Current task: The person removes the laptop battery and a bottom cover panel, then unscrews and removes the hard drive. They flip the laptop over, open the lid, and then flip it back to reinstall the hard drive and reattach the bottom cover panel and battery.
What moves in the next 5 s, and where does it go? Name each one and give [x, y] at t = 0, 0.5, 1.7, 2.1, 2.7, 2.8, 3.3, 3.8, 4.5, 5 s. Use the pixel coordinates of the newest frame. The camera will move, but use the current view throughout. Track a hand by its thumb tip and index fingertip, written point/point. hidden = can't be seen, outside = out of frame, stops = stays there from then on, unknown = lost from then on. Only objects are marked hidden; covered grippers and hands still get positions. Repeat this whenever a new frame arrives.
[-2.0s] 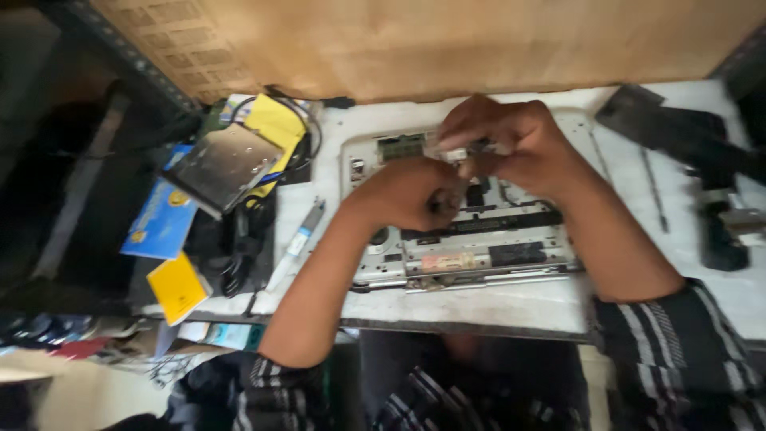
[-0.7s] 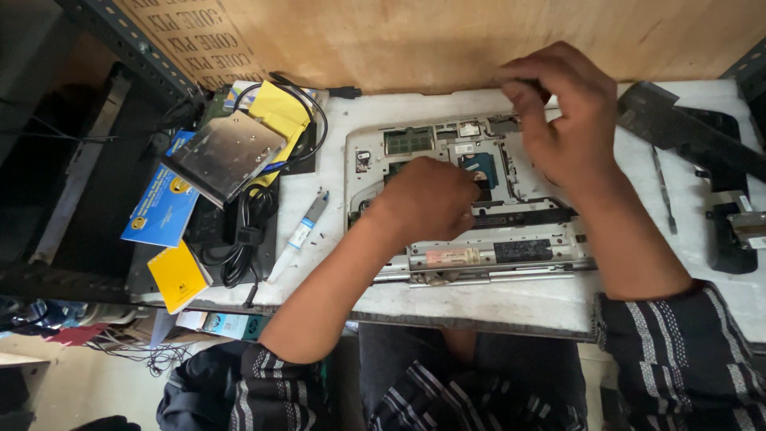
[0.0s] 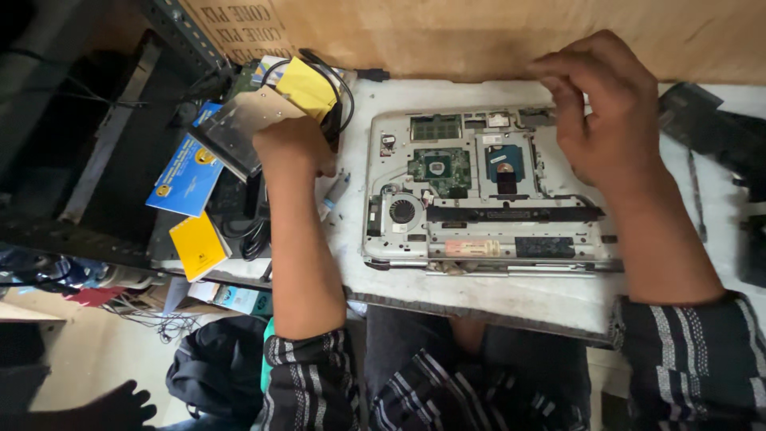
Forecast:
2.5-inch hard drive: [505, 165] [505, 165] [503, 176] [504, 178] [514, 162] [515, 159] [523, 162] [533, 132] [764, 102] [740, 108]
black-handled screwdriver: [558, 139] [545, 169] [514, 166] [515, 166] [528, 144] [544, 135] [561, 129] [586, 130] hidden hidden
left hand: [319, 173]/[311, 157] [429, 133]/[420, 121] [458, 153]/[457, 140] [468, 223]/[487, 127] [470, 228]/[489, 136] [471, 227]/[488, 134] [493, 190]/[506, 141] [499, 158]/[488, 139] [415, 96]/[402, 84] [412, 101]/[402, 91]
right hand: [562, 76]/[540, 69] [523, 204]/[527, 180] [516, 186]/[514, 175] [519, 183]/[520, 176] [522, 166]/[520, 157] [533, 161]/[528, 150] [534, 155]/[544, 146] [528, 144]/[537, 122] outside outside

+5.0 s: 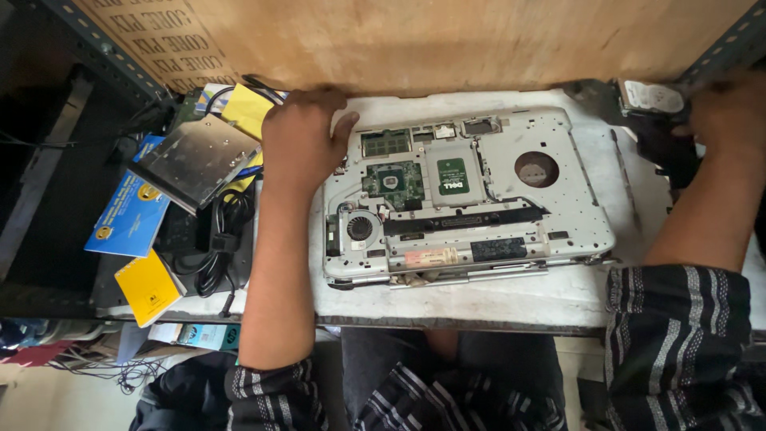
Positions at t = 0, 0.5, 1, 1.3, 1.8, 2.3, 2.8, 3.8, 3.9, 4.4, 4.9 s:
dark grey Dell laptop: [462, 195] [462, 195] [462, 195] [462, 195] [462, 195] [462, 195] [462, 195] [465, 199] [462, 189] [478, 118] [492, 176]
black-handled screwdriver: hidden [728, 37] [567, 84] [595, 52] [682, 219] [648, 271] [653, 258] hidden hidden hidden hidden
left hand: [352, 117]/[341, 108] [360, 161]/[363, 137] [382, 183]/[379, 171] [397, 203]/[405, 195] [424, 230]/[418, 207] [425, 238]/[417, 208] [373, 134]/[368, 122] [344, 185]/[327, 196] [345, 187]/[330, 189] [332, 135]/[314, 132] [321, 198]/[314, 169]
right hand: [704, 86]/[699, 83] [702, 30]/[702, 28] [552, 95]/[556, 63] [576, 72]/[580, 42] [686, 239]/[683, 230] [632, 276]/[638, 265] [639, 264]/[655, 264] [542, 201]/[574, 172] [542, 196]/[574, 162] [551, 164]/[654, 104] [612, 181]/[643, 158]

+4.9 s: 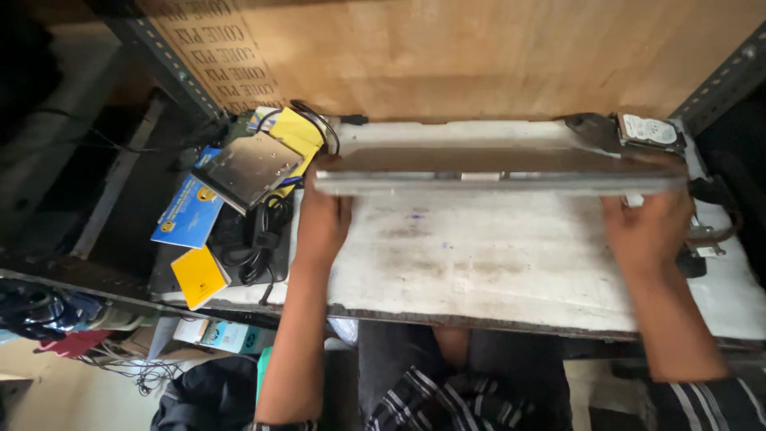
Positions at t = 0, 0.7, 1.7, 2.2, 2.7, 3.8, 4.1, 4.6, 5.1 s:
dark grey Dell laptop: [497, 174] [470, 212] [461, 215] [471, 219] [475, 220] [468, 210] [465, 207] [465, 219] [468, 223]
left hand: [348, 188]/[344, 163] [323, 229]/[336, 193] [349, 198]/[355, 188] [377, 246]/[361, 201] [383, 270]/[320, 213] [359, 272]/[332, 213] [353, 279]/[329, 224] [343, 281]/[323, 232] [358, 238]/[324, 219]
right hand: [605, 183]/[630, 162] [635, 251]/[598, 227] [623, 190]/[602, 158] [628, 162]/[639, 166] [642, 193]/[625, 165] [615, 235]/[603, 199] [586, 253]/[595, 214] [584, 260]/[607, 225] [560, 308]/[594, 252]

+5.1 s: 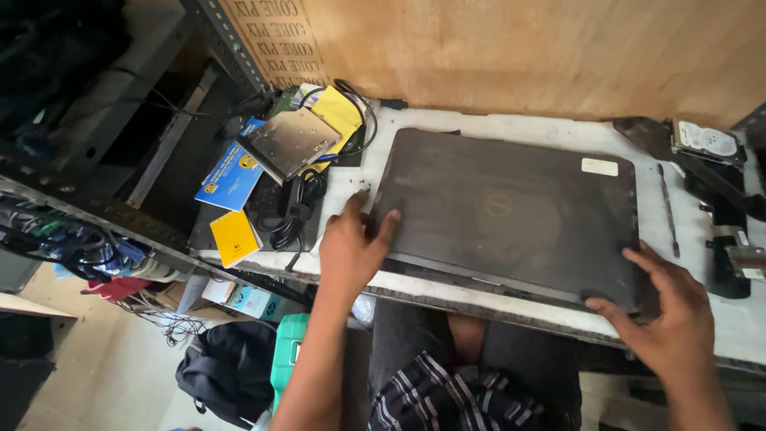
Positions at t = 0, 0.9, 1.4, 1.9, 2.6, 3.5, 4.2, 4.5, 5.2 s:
dark grey Dell laptop: [503, 213] [501, 214] [499, 214] [500, 210] [504, 178] [503, 171] [501, 165] stops
left hand: [395, 218]/[363, 198] [399, 177]/[371, 200] [385, 175]/[377, 194] [375, 170]/[382, 167] [395, 100]/[395, 97] [399, 103]/[392, 88] [390, 111]/[391, 79] [400, 100]/[391, 77] [386, 90]/[381, 73]
right hand: [589, 305]/[630, 252] [578, 309]/[620, 258] [583, 309]/[624, 254] [641, 274]/[639, 254] [656, 108]/[676, 100] [616, 126]/[640, 92] [614, 129]/[636, 86] [679, 94]/[679, 90] [651, 282]/[672, 257]

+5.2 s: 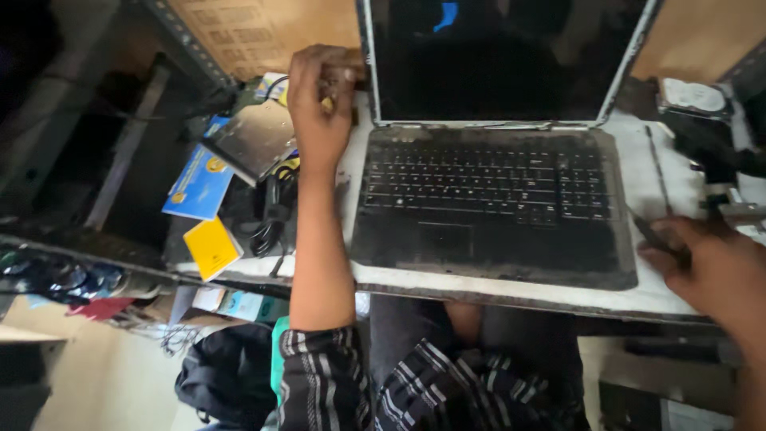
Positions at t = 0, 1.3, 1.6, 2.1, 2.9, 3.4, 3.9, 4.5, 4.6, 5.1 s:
black-handled screwdriver: [652, 236] [667, 218] [659, 213] [654, 205] [655, 206] [650, 211] [652, 210] [657, 211] stops
left hand: [346, 72]/[338, 53] [373, 175]/[375, 156] [375, 133]/[375, 120] [369, 134]/[371, 124] [377, 128]/[375, 122] [390, 137]/[380, 118] [387, 133]/[395, 118] [391, 135]/[397, 118] [391, 136]/[398, 115] [394, 130]/[396, 117]
right hand: [644, 256]/[664, 228] [649, 229]/[664, 223] [646, 228]/[658, 217] [643, 226]/[657, 216] [637, 223]/[652, 216] [629, 226]/[646, 215] [630, 226]/[646, 214] [632, 224]/[645, 209] [635, 223]/[646, 208] [648, 219]/[671, 216]

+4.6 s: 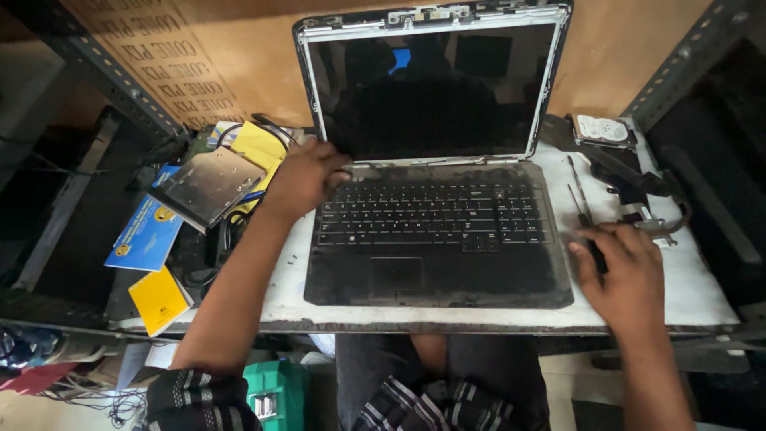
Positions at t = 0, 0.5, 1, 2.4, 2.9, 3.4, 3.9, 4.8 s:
dark grey Dell laptop: [436, 177] [436, 177] [436, 177] [436, 177] [436, 177] [432, 178] [438, 176] [438, 242]
black-handled screwdriver: [589, 235] [590, 227] [595, 226] [575, 204] stops
left hand: [343, 180]/[347, 160] [345, 174]/[346, 161] [335, 181]/[346, 160] [389, 196]/[395, 174] [357, 165]/[354, 145] [316, 135]/[293, 103] [313, 119]/[298, 107] [288, 253]/[301, 225]
right hand: [574, 247]/[582, 232] [587, 242]/[608, 238] [584, 242]/[598, 234] [540, 159]/[537, 142] [562, 157]/[564, 148] [539, 112]/[558, 81] [557, 98]/[570, 96] [589, 246]/[556, 219]

